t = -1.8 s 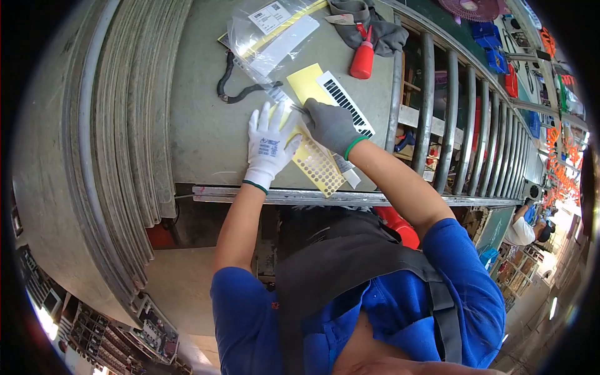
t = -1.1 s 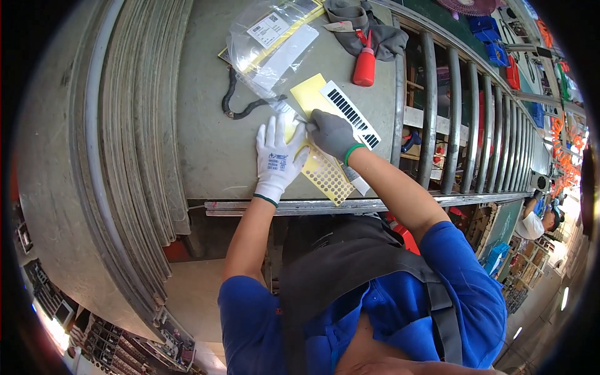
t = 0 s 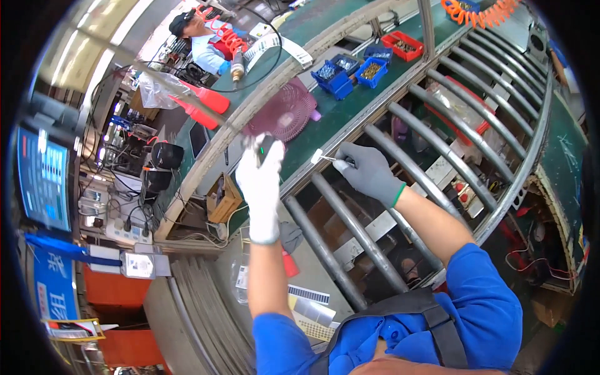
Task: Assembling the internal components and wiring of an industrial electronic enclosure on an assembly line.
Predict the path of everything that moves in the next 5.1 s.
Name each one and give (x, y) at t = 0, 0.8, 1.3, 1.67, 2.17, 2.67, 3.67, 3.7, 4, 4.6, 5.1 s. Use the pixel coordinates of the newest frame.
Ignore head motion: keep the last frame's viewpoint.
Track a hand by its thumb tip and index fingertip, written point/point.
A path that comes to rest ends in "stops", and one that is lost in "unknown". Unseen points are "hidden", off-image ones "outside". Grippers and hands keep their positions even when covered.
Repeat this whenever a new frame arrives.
metal tweezers: (335, 160) (345, 259) (293, 313) (298, 306) (285, 310) (284, 309) (280, 307) (280, 307) (336, 216) (320, 154) (307, 181)
small white barcode label: (317, 157) (338, 261) hidden hidden hidden hidden (274, 308) (274, 308) (328, 211) (301, 155) (292, 184)
small black barcode scanner: (267, 147) hidden hidden hidden hidden hidden hidden hidden (256, 92) (270, 176) (265, 194)
left hand: (278, 146)/(269, 137) (285, 266)/(266, 254) (289, 326)/(273, 320) (302, 321)/(287, 313) (284, 313)/(267, 308) (282, 314)/(268, 310) (284, 312)/(267, 308) (285, 312)/(268, 308) (265, 276)/(246, 271) (277, 170)/(252, 152) (272, 188)/(243, 172)
right hand: (338, 163)/(341, 159) (351, 263)/(353, 258) (297, 314)/(299, 309) (301, 306)/(303, 302) (290, 312)/(291, 306) (290, 311)/(291, 305) (284, 309)/(285, 304) (284, 309)/(284, 303) (341, 217)/(345, 213) (327, 161)/(329, 156) (320, 187)/(318, 182)

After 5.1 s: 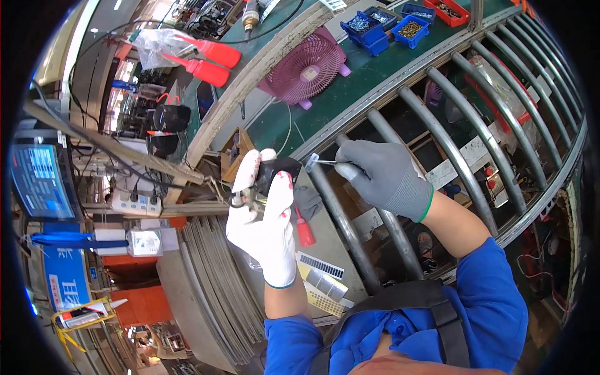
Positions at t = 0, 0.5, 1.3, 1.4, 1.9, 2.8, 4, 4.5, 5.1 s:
metal tweezers: (331, 162) (353, 253) (304, 277) (300, 266) (320, 286) hidden hidden hidden hidden
small white barcode label: (312, 162) (346, 253) hidden hidden hidden hidden hidden hidden hidden
small black barcode scanner: (277, 174) hidden hidden hidden hidden hidden hidden hidden (257, 63)
left hand: (285, 175)/(248, 152) (301, 238)/(277, 223) (302, 289)/(292, 280) (302, 286)/(291, 277) (280, 307)/(263, 305) (310, 299)/(294, 299) (383, 203)/(371, 190) (461, 151)/(456, 136) (413, 200)/(407, 191)
right hand: (346, 170)/(345, 163) (359, 256)/(361, 250) (306, 277)/(309, 273) (302, 267)/(307, 263) (331, 283)/(325, 267) (529, 226)/(540, 213) (568, 179)/(573, 176) unknown

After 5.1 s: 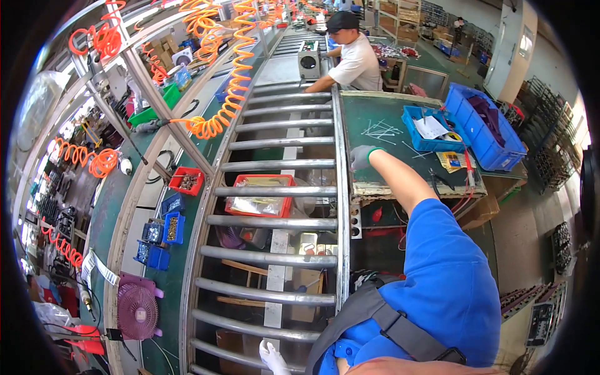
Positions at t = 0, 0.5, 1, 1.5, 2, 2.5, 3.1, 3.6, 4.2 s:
open electronic enclosure with circuit boards: (309, 60) (309, 60) (309, 60) (309, 60) (309, 60) (309, 60) (309, 60) (298, 102) (285, 159)
gray conveyor pallet board: (289, 70) (289, 70) (289, 70) (289, 70) (289, 70) (289, 70) (289, 70) (281, 108) (281, 154)
left hand: (269, 341)/(263, 339) (272, 331)/(266, 329) (280, 267)/(279, 257) (277, 245)/(263, 237) (298, 255)/(288, 254) (295, 255)/(287, 253) (289, 260)/(279, 257) (298, 281)/(285, 279) (302, 278)/(290, 273)
right hand: (354, 168)/(355, 165) (341, 154)/(340, 151) (365, 152)/(364, 149) (375, 180)/(377, 166) (376, 182)/(377, 166) (374, 166)/(376, 163) (341, 87)/(340, 84) (317, 115)/(323, 107) (297, 197)/(309, 175)

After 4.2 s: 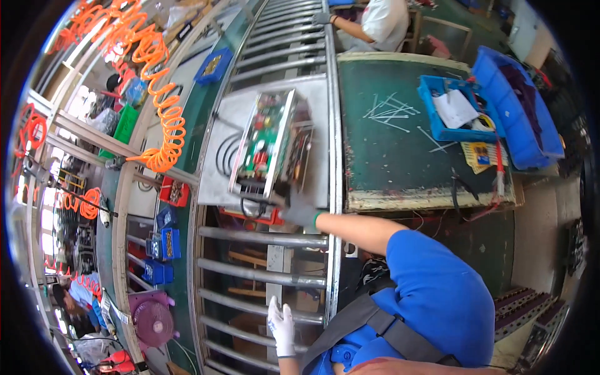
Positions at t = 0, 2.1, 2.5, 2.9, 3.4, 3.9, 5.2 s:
open electronic enclosure with circuit boards: (272, 150) (267, 320) (278, 322) (271, 322) (271, 322) (272, 324) (283, 324)
gray conveyor pallet board: (262, 150) (272, 294) stops
black cutting pliers: (460, 189) (460, 189) (460, 189) (460, 189) hidden hidden (380, 314)
left hand: (286, 306)/(274, 298) (307, 368)/(288, 374) (284, 374)/(274, 372) outside (313, 374)/outside (288, 359)/(276, 361) (306, 374)/outside
right hand: (280, 213)/(294, 180) (268, 271)/(266, 264) (340, 294)/(331, 287) (450, 210)/(450, 200) (451, 181)/(465, 163) (303, 296)/(292, 277) (385, 291)/(366, 278)

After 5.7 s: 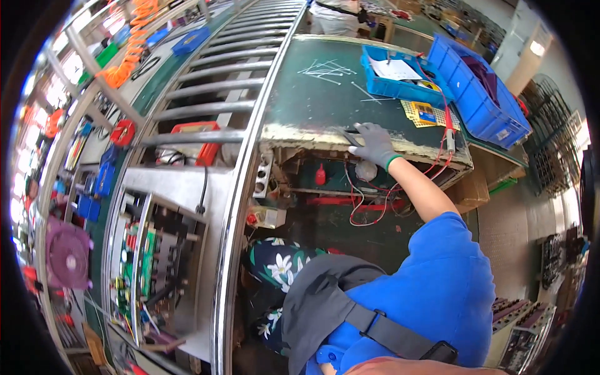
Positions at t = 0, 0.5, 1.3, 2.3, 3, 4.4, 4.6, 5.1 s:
black cutting pliers: (353, 139) hidden hidden hidden (356, 181) (356, 181) (356, 181) (368, 144)
white cable tie: hidden (356, 79) (242, 275) (149, 317) (149, 318) (134, 313) (130, 322) (140, 327)
left hand: outside (214, 348)/(193, 356) (252, 291)/(238, 280) (156, 317)/(159, 311) (158, 319)/(158, 316) (130, 321)/(138, 318) (130, 326)/(127, 327) (167, 317)/(156, 309)
right hand: (354, 145)/(358, 125) (351, 86)/(353, 81) (234, 263)/(226, 266) (134, 316)/(131, 309) (134, 317)/(131, 313) (135, 314)/(130, 311) (135, 319)/(130, 317) (146, 301)/(133, 295)

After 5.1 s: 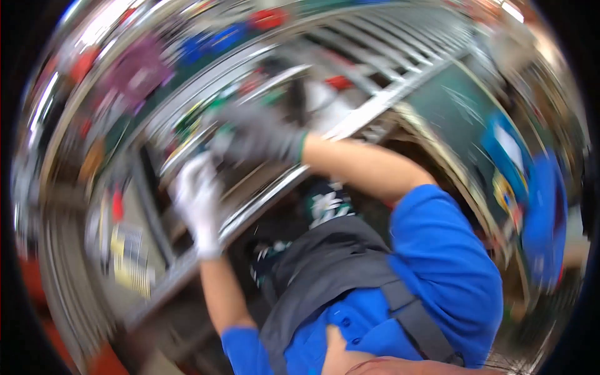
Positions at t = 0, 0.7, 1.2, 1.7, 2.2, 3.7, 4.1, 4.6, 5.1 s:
black cutting pliers: (468, 170) (469, 165) (318, 166) hidden hidden (463, 185) stops
white cable tie: (177, 164) (189, 179) stops
white cable tie: hidden hidden hidden hidden (446, 108) (297, 227) (326, 144) (313, 160) (265, 207)
left hand: (212, 174)/(208, 159) (277, 216)/(276, 209) (261, 229)/(259, 222) (186, 237)/(173, 228) (223, 233)/(209, 222) (296, 235)/(295, 229) (277, 189)/(271, 178) (290, 167)/(282, 150) (265, 214)/(269, 209)
right hand: (218, 140)/(209, 126) (470, 174)/(477, 169) (330, 186)/(319, 163) (456, 164)/(469, 158) (449, 116)/(454, 116) (307, 225)/(300, 222) (341, 146)/(335, 141) (323, 156)/(318, 153) (269, 207)/(260, 204)

